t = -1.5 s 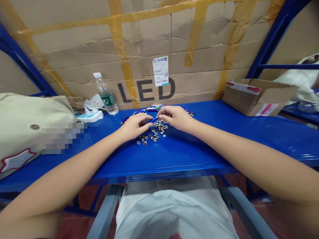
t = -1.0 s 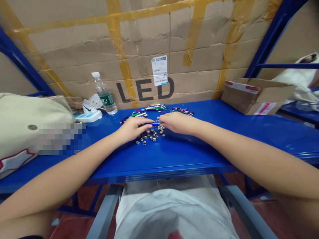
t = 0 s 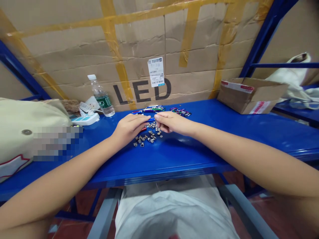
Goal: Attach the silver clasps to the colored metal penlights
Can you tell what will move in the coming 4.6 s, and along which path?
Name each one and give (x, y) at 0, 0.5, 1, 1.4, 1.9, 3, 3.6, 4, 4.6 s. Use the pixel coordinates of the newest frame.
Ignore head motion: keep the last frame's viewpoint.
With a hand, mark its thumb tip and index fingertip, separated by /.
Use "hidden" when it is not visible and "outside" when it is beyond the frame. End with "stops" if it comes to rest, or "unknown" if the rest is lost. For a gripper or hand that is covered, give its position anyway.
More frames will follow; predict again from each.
blue metal penlight: (151, 119) (151, 117) (152, 116) (148, 120) (147, 121) (148, 126) (146, 122) (146, 120) (151, 119)
left hand: (148, 123)/(150, 119) (151, 120)/(152, 117) (151, 120)/(151, 117) (148, 121)/(150, 119) (148, 122)/(150, 120) (155, 127)/(152, 128) (153, 122)/(147, 129) (152, 121)/(149, 128) (152, 119)/(152, 131)
right hand: (153, 115)/(159, 125) (154, 116)/(159, 120) (165, 109)/(166, 113) (186, 110)/(183, 109) (187, 110)/(189, 111) (156, 129)/(159, 129) (156, 129)/(158, 127) (157, 118)/(160, 118) (155, 118)/(157, 119)

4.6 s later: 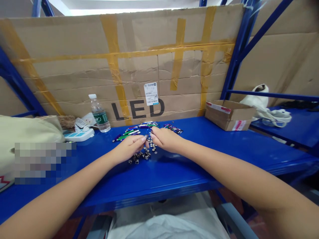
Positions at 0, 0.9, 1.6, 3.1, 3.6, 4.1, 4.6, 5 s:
blue metal penlight: (147, 137) (148, 123) (145, 123) hidden hidden hidden hidden hidden
purple metal penlight: hidden hidden (135, 133) (149, 135) stops
left hand: (147, 137)/(147, 148) (151, 123)/(148, 127) (134, 136)/(133, 135) (152, 137)/(153, 136) (152, 135)/(153, 134) (150, 135)/(153, 132) (149, 134)/(152, 132) (150, 137)/(151, 135)
right hand: (150, 135)/(152, 136) (167, 122)/(166, 120) (169, 140)/(167, 138) (157, 134)/(155, 133) (155, 134)/(152, 130) (155, 136)/(152, 136) (164, 127)/(163, 127) (172, 140)/(171, 139)

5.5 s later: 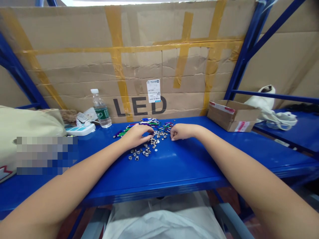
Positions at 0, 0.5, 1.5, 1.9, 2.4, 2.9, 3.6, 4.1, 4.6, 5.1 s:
purple metal penlight: (150, 133) (150, 134) (151, 135) (151, 135) (150, 134) (150, 134) (145, 128) (140, 126) (146, 131) (148, 131)
left hand: (152, 135)/(153, 133) (153, 136)/(154, 135) (153, 138)/(154, 137) (153, 138)/(154, 137) (153, 138)/(154, 135) (153, 137)/(154, 135) (148, 131)/(149, 128) (145, 128)/(145, 126) (148, 133)/(150, 131) (151, 134)/(153, 131)
right hand: (173, 141)/(172, 141) (173, 140)/(173, 140) (159, 135)/(159, 134) (158, 133)/(158, 134) (173, 136)/(173, 135) (163, 131)/(164, 131) (156, 131)/(152, 128) (151, 141)/(145, 143) (154, 129)/(154, 127) (156, 126)/(155, 124)

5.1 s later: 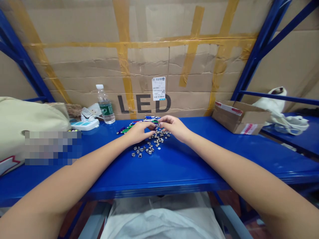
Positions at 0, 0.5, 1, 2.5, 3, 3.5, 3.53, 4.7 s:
purple metal penlight: (152, 129) (150, 130) (151, 130) (156, 131) (159, 132) (157, 127) (157, 127) (149, 123)
left hand: (155, 132)/(156, 129) (154, 133)/(155, 130) (154, 134)/(156, 131) (157, 132)/(160, 130) (156, 134)/(162, 131) (156, 129)/(159, 126) (156, 128)/(159, 126) (153, 124)/(155, 121)
right hand: (160, 124)/(159, 122) (164, 135)/(163, 134) (166, 137)/(164, 138) (164, 132)/(166, 135) (164, 132)/(167, 132) (162, 128)/(166, 131) (162, 128)/(166, 131) (180, 128)/(178, 128)

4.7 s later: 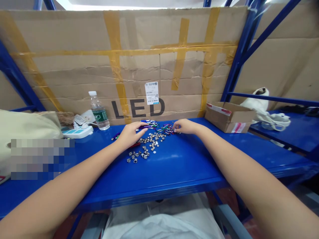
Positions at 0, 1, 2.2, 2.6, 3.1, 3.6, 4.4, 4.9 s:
purple metal penlight: (144, 127) (148, 133) (148, 131) (148, 132) (147, 132) (148, 122) (144, 125) (144, 125)
left hand: (147, 129)/(149, 125) (151, 135)/(153, 133) (154, 132)/(153, 135) (153, 132)/(151, 137) (154, 133)/(149, 139) (151, 125)/(148, 127) (137, 143)/(135, 144) (139, 143)/(139, 144)
right hand: (174, 130)/(173, 130) (168, 129)/(169, 128) (155, 132)/(155, 134) (155, 136)/(157, 135) (156, 129)/(159, 128) (163, 127)/(163, 122) (165, 141)/(163, 141) (159, 145)/(157, 145)

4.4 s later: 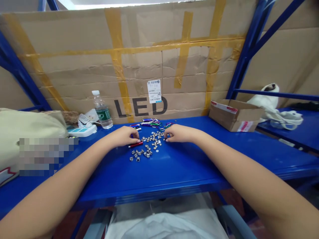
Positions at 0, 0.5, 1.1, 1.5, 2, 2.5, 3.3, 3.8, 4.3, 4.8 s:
red metal penlight: (136, 144) (137, 139) (140, 136) (140, 135) (140, 136) (141, 136) (149, 138) (149, 138) (149, 137) (147, 135)
silver clasp: hidden hidden hidden hidden hidden (160, 147) (154, 138) (154, 137) (154, 138) (156, 135)
left hand: (140, 142)/(138, 143) (142, 143)/(142, 143) (146, 138)/(146, 137) (146, 138)/(146, 137) (146, 139)/(146, 137) (146, 140)/(146, 139) (150, 142)/(151, 141) (151, 143)/(152, 141) (150, 139)/(152, 138) (149, 138)/(151, 136)
right hand: (168, 141)/(166, 140) (162, 145)/(160, 144) (159, 146)/(157, 146) (159, 146)/(157, 146) (159, 147)/(157, 146) (161, 149)/(161, 149) (156, 139)/(154, 137) (156, 140)/(153, 137) (155, 139)/(153, 139) (157, 137)/(156, 135)

